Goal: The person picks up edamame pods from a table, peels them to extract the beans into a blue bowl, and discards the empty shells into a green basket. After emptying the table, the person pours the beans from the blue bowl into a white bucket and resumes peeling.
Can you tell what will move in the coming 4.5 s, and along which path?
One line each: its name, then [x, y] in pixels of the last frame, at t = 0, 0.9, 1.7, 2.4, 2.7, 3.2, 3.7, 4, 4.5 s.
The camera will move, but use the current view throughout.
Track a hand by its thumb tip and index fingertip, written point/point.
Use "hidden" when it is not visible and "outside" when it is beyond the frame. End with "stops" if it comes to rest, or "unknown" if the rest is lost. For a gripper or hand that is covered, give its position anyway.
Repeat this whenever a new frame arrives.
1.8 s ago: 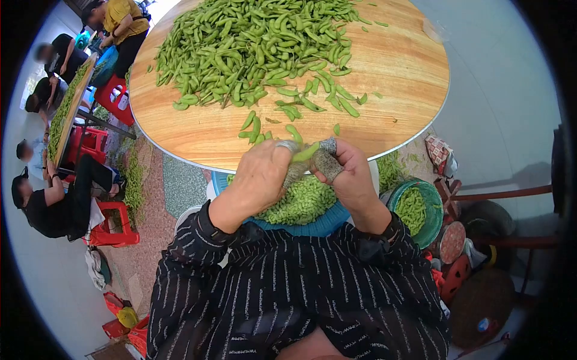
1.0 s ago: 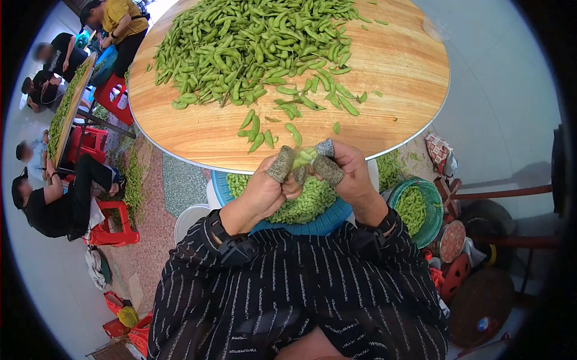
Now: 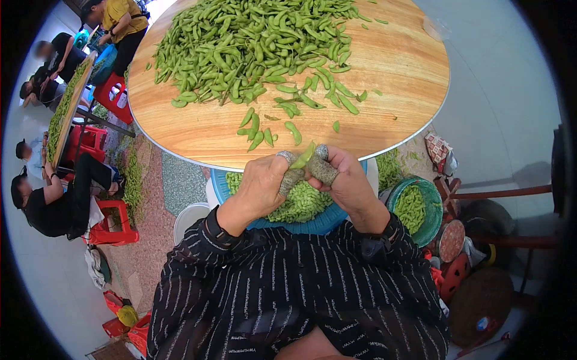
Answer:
green edamame pod: [304, 157] [297, 166] [296, 174] [290, 184] [294, 187] [386, 173] hidden hidden hidden
left hand: [292, 176]/[295, 160] [301, 174]/[299, 163] [291, 186]/[302, 174] [295, 194]/[292, 174] [291, 198]/[297, 184] [288, 171]/[287, 164] [262, 53]/[251, 48] [250, 59]/[244, 50] [251, 91]/[256, 85]
right hand: [311, 165]/[306, 163] [310, 183]/[305, 178] [305, 183]/[303, 186] [311, 198]/[310, 192] [312, 200]/[313, 194] [378, 184]/[378, 184] [427, 194]/[430, 193] [415, 187]/[416, 185] [343, 163]/[334, 153]

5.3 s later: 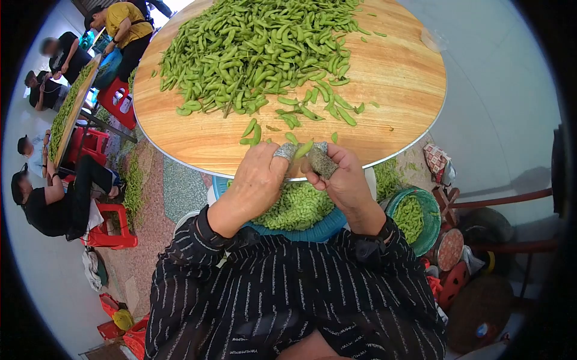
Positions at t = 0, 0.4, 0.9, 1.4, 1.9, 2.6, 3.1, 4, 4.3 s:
green edamame pod: [304, 149] [304, 152] [294, 163] [294, 170] [284, 175] [298, 174] [299, 182] stops
left hand: [272, 177]/[290, 150] [284, 172]/[291, 154] [284, 172]/[290, 165] [298, 181]/[289, 165] [284, 171]/[291, 166] [293, 190]/[295, 180] [292, 188]/[296, 197] [295, 190]/[295, 186] [292, 186]/[297, 185]
right hand: [313, 161]/[306, 158] [312, 163]/[305, 157] [300, 176]/[293, 171] [299, 184]/[294, 180] [296, 187]/[299, 180] [306, 177]/[296, 170] [303, 185]/[294, 178] [299, 186]/[292, 175] [301, 190]/[296, 184]

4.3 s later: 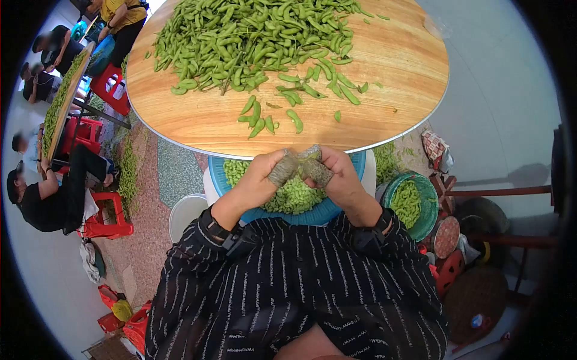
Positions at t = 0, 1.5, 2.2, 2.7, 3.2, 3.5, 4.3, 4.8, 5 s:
green edamame pod: [300, 161] [398, 171] hidden hidden hidden hidden hidden hidden hidden
small green edamame pod: hidden hidden hidden [293, 168] [300, 167] [301, 168] [291, 180] [292, 181] [288, 178]
left hand: [295, 165]/[299, 164] [295, 191]/[297, 187] [315, 194]/[318, 185] [294, 180]/[289, 165] [281, 181]/[292, 167] [277, 184]/[289, 171] [290, 189]/[293, 174] [283, 177]/[286, 180] [287, 183]/[288, 175]
right hand: [305, 169]/[299, 163] [400, 178]/[401, 167] [360, 189]/[358, 182] [310, 181]/[303, 175] [307, 176]/[303, 178] [306, 176]/[304, 179] [295, 190]/[292, 177] [295, 190]/[291, 179] [297, 186]/[294, 175]

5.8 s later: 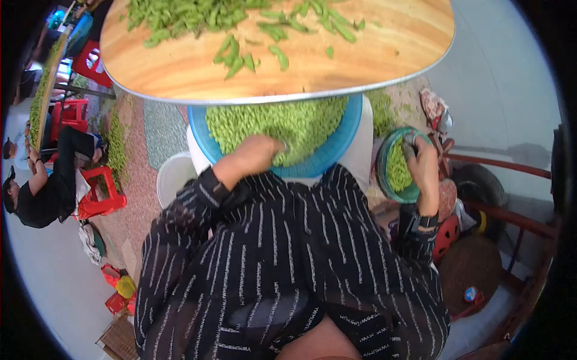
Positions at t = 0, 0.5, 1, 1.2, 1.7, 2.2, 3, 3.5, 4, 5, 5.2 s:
curved green edamame pod: [279, 58] [283, 35] [304, 54] [301, 58] [298, 68] [294, 73] [288, 113] [282, 118] [285, 119] hidden hidden
left hand: [269, 155]/[283, 151] [276, 50]/[279, 40] [288, 59]/[280, 41] [286, 75]/[275, 50] [290, 84]/[277, 62] [291, 87]/[281, 75] [276, 134]/[279, 122] [278, 139]/[274, 131] [261, 135]/[266, 126] [270, 124]/[269, 119] [272, 124]/[270, 119]
right hand: [411, 151]/[413, 146] [367, 122]/[367, 109] [311, 85]/[300, 78] [308, 86]/[300, 86] [298, 86]/[293, 84] [293, 93]/[290, 91] [296, 128]/[287, 122] [308, 140]/[304, 129] [312, 129]/[310, 121] [298, 111]/[295, 119] [297, 111]/[295, 118]

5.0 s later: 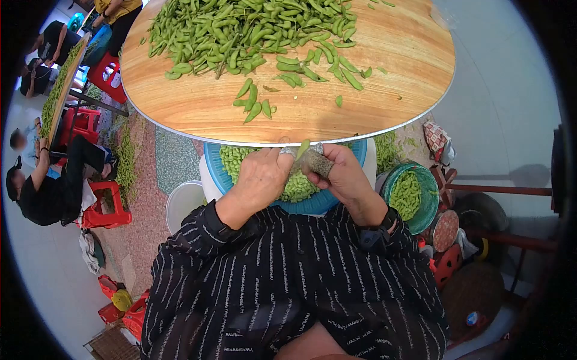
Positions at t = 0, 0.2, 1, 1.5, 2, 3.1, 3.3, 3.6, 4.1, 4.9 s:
green edamame pod: [303, 148] [305, 149] [295, 156] [325, 165] hidden hidden hidden hidden hidden hidden
green edamame pod: hidden hidden hidden hidden hidden [289, 133] [285, 132] [292, 138] [296, 143] [298, 143]
left hand: [283, 166]/[282, 162] [285, 167]/[283, 162] [289, 168]/[292, 158] [280, 178]/[287, 165] [248, 87]/[240, 79] [270, 147]/[273, 136] [274, 156]/[275, 140] [269, 157]/[274, 143] [274, 160]/[279, 142] [292, 159]/[289, 142]
right hand: [309, 158]/[306, 165] [308, 158]/[306, 164] [301, 171]/[302, 164] [330, 176]/[330, 169] [402, 169]/[404, 161] [300, 138]/[295, 120] [312, 144]/[304, 129] [309, 149]/[299, 141] stops

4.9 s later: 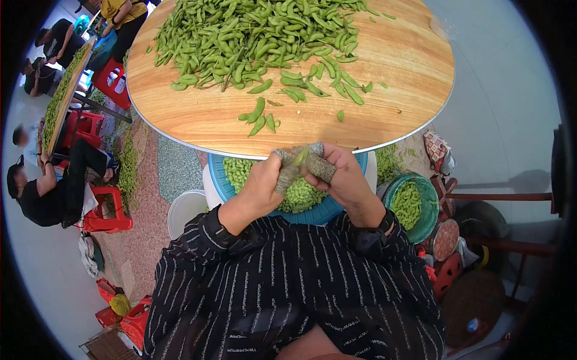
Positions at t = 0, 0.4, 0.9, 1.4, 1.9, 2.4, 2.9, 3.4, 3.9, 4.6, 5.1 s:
green edamame pod: [301, 157] [298, 160] [295, 166] [295, 172] [285, 176] [288, 180] [290, 176] [280, 171] [277, 168] [294, 175] [365, 181]
left hand: [295, 172]/[292, 156] [295, 176]/[294, 160] [292, 169]/[300, 170] [289, 178]/[290, 185] [291, 183]/[294, 175] [292, 191]/[296, 175] [289, 185]/[282, 179] [278, 188]/[271, 181] [270, 181]/[272, 175] [266, 190]/[273, 177] [250, 191]/[252, 183]
right hand: [310, 162]/[302, 157] [303, 167]/[297, 161] [302, 177]/[298, 171] [301, 178]/[299, 176] [301, 185]/[300, 179] [302, 189]/[297, 183] [296, 182]/[292, 174] [290, 175]/[286, 176] [280, 182]/[281, 178] [292, 182]/[290, 180] [362, 183]/[362, 179]

